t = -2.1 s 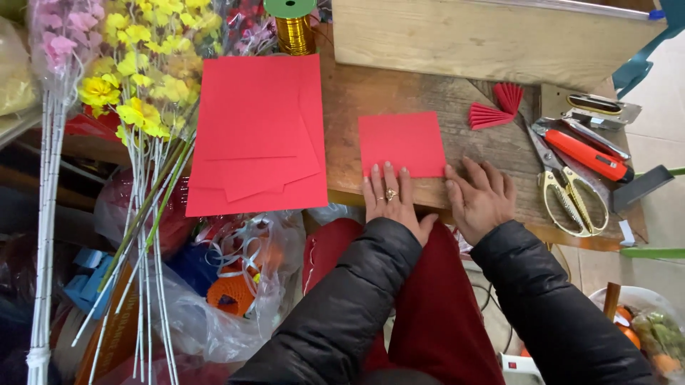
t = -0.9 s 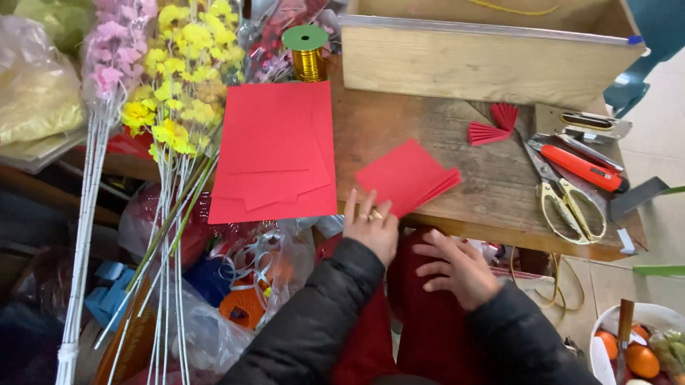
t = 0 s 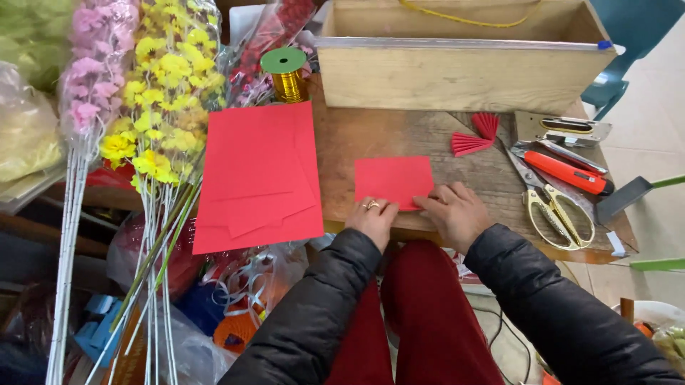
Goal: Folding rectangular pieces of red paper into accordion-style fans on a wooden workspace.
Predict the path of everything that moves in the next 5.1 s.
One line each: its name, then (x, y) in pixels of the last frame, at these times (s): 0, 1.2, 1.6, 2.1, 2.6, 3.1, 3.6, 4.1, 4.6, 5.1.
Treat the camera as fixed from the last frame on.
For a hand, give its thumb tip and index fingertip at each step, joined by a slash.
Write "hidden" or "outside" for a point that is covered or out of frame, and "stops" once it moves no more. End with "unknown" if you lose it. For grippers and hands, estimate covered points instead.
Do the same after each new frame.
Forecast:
left hand: (393, 211)/(396, 207) (394, 206)/(388, 201) (381, 212)/(387, 202) (360, 214)/(359, 201) (350, 216)/(348, 190) (355, 207)/(354, 193) (365, 198)/(355, 191) (360, 238)/(365, 202) (360, 244)/(366, 205) (377, 255)/(373, 204)
right hand: (425, 209)/(418, 200) (419, 203)/(422, 199) (425, 211)/(409, 203) (397, 203)/(389, 200) (371, 204)/(370, 200) (370, 208)/(370, 203) (369, 208)/(370, 204) (373, 211)/(371, 206) (384, 219)/(384, 202) (430, 217)/(431, 199)

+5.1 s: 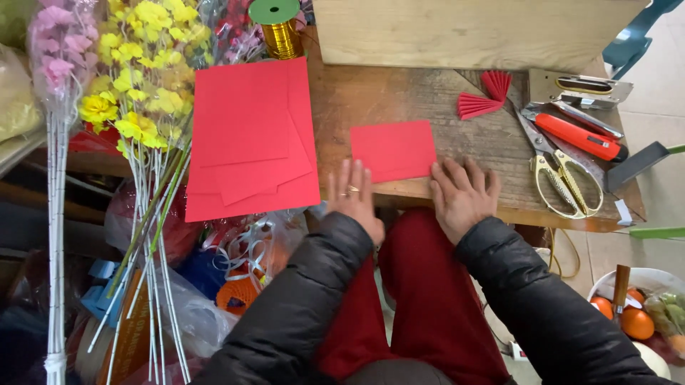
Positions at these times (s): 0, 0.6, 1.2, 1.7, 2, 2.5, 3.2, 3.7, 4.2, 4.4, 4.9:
small red paper sheet with accordion pleats: (394, 151) (395, 150) (426, 198) (422, 205) (427, 208) (424, 209) (426, 211) (420, 210) (406, 210) (406, 209) (392, 217)
left hand: (376, 223)/(372, 171) (366, 232)/(372, 173) (411, 253)/(428, 241) (405, 244)/(390, 230) (433, 269)/(417, 242) (399, 250)/(390, 245) (371, 236)/(389, 234) (379, 254)/(370, 235) (383, 257)/(375, 243) (380, 255)/(372, 242) (389, 253)/(381, 243)
right hand: (433, 184)/(434, 165) (439, 186)/(439, 163) (463, 223)/(465, 226) (436, 231)/(439, 228) (427, 236)/(431, 236) (448, 232)/(453, 239) (450, 233)/(451, 240) (448, 233)/(448, 232) (447, 236)/(457, 219) (449, 236)/(456, 229) (433, 248)/(441, 246)

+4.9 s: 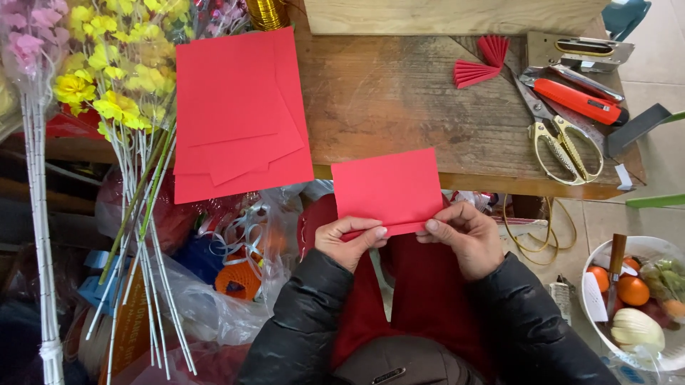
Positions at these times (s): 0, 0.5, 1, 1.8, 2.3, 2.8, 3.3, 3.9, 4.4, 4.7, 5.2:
small red paper sheet with accordion pleats: (387, 192) (388, 194) (391, 182) (374, 174) (396, 180) (387, 178) (397, 185) (400, 178) (382, 169) (397, 164) (387, 104)
left hand: (385, 229)/(377, 220) (383, 223)/(355, 188) (383, 216)/(316, 173) (372, 209)/(327, 181) (397, 218)/(365, 191) (392, 220)/(373, 208) (392, 223)/(383, 218) (395, 228)/(382, 217) (385, 223)/(372, 212) (380, 215)/(369, 210) (363, 205)/(344, 191)
right hand: (430, 223)/(437, 221) (426, 220)/(449, 188) (400, 220)/(396, 216) (458, 201)/(461, 191) (448, 194)/(440, 205) (448, 195)/(440, 204) (447, 197)/(437, 204) (448, 198)/(449, 206) (427, 209)/(425, 207) (419, 206)/(417, 212) (422, 126)/(414, 107)

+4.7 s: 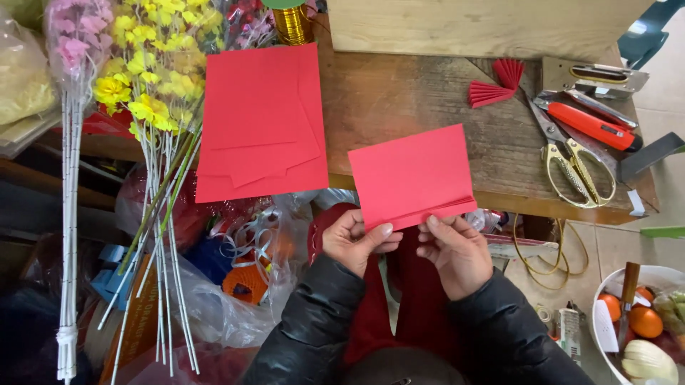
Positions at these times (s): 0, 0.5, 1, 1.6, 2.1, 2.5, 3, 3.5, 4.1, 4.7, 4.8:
small red paper sheet with accordion pleats: (412, 178) (406, 119) (411, 132) (415, 130) (414, 131) (415, 130) (415, 130) (417, 131) (413, 135) stops
left hand: (393, 226)/(382, 220) (377, 215)/(359, 201) (396, 159)/(398, 159) (391, 147)/(391, 140) (392, 151)/(390, 142) (400, 141)/(388, 141) (423, 171)/(401, 142) (425, 177)/(401, 145) (418, 171)/(402, 148) (413, 173)/(407, 148) (413, 173)/(407, 149)
right hand: (431, 219)/(430, 225) (439, 142)/(433, 123) (420, 160)/(418, 153) (438, 145)/(436, 140) (434, 147)/(434, 144) (428, 158)/(420, 151) (426, 174)/(418, 150) (460, 172)/(469, 145) (452, 167)/(455, 145) (450, 165)/(447, 154) (446, 167)/(445, 153)

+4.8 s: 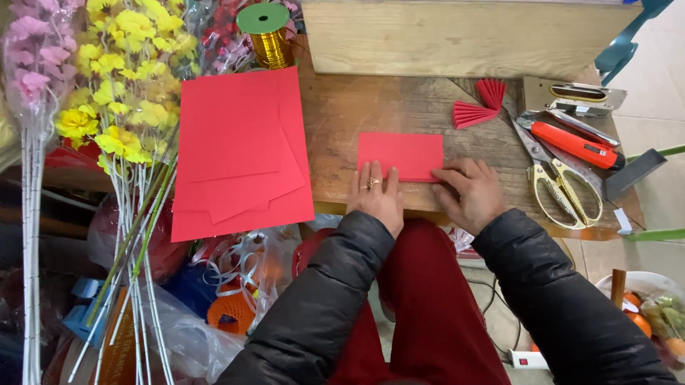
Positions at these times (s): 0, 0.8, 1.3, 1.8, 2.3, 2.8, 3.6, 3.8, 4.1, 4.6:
small red paper sheet with accordion pleats: (400, 157) (400, 153) (399, 157) (401, 155) (407, 165) (428, 196) (419, 198) (403, 159) (393, 171) (393, 169)
left hand: (402, 195)/(395, 170) (398, 200)/(395, 169) (403, 200)/(393, 170) (439, 206)/(405, 169) (391, 215)/(363, 177) (452, 266)/(448, 252) (406, 203)/(400, 197) (397, 184)/(401, 179) (387, 185)/(393, 179) (388, 186)/(386, 177)
right hand: (435, 187)/(433, 173) (401, 194)/(399, 170) (441, 198)/(435, 172) (442, 197)/(436, 172) (447, 209)/(451, 175) (444, 217)/(453, 232) (432, 219)/(434, 193) (432, 193)/(427, 180) (417, 187)/(414, 181) (418, 178)/(418, 172)

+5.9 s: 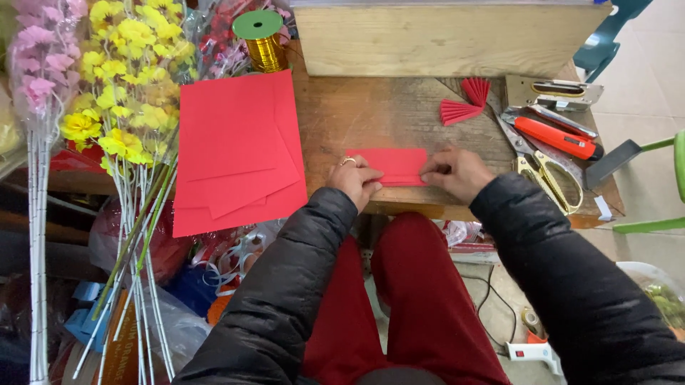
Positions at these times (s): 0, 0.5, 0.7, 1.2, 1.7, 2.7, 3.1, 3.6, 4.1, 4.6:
small red paper sheet with accordion pleats: (390, 167) (390, 168) (390, 168) (384, 166) (385, 165) (387, 171) (388, 171) (417, 200) (401, 166) (393, 170)
left hand: (381, 186)/(381, 177) (380, 186)/(382, 177) (381, 186)/(382, 179) (392, 201)/(383, 175) (404, 226)/(385, 180) (399, 232)/(380, 182) (360, 224)/(350, 179) (406, 252)/(397, 244) (385, 188)/(386, 170) (387, 181)/(379, 185)
right hand: (424, 178)/(422, 172) (425, 181)/(425, 174) (423, 181)/(422, 174) (418, 203)/(394, 181) (413, 212)/(392, 181) (452, 211)/(422, 184) (449, 217)/(426, 183) (397, 221)/(396, 227) (427, 180)/(418, 162) (418, 187)/(411, 174)

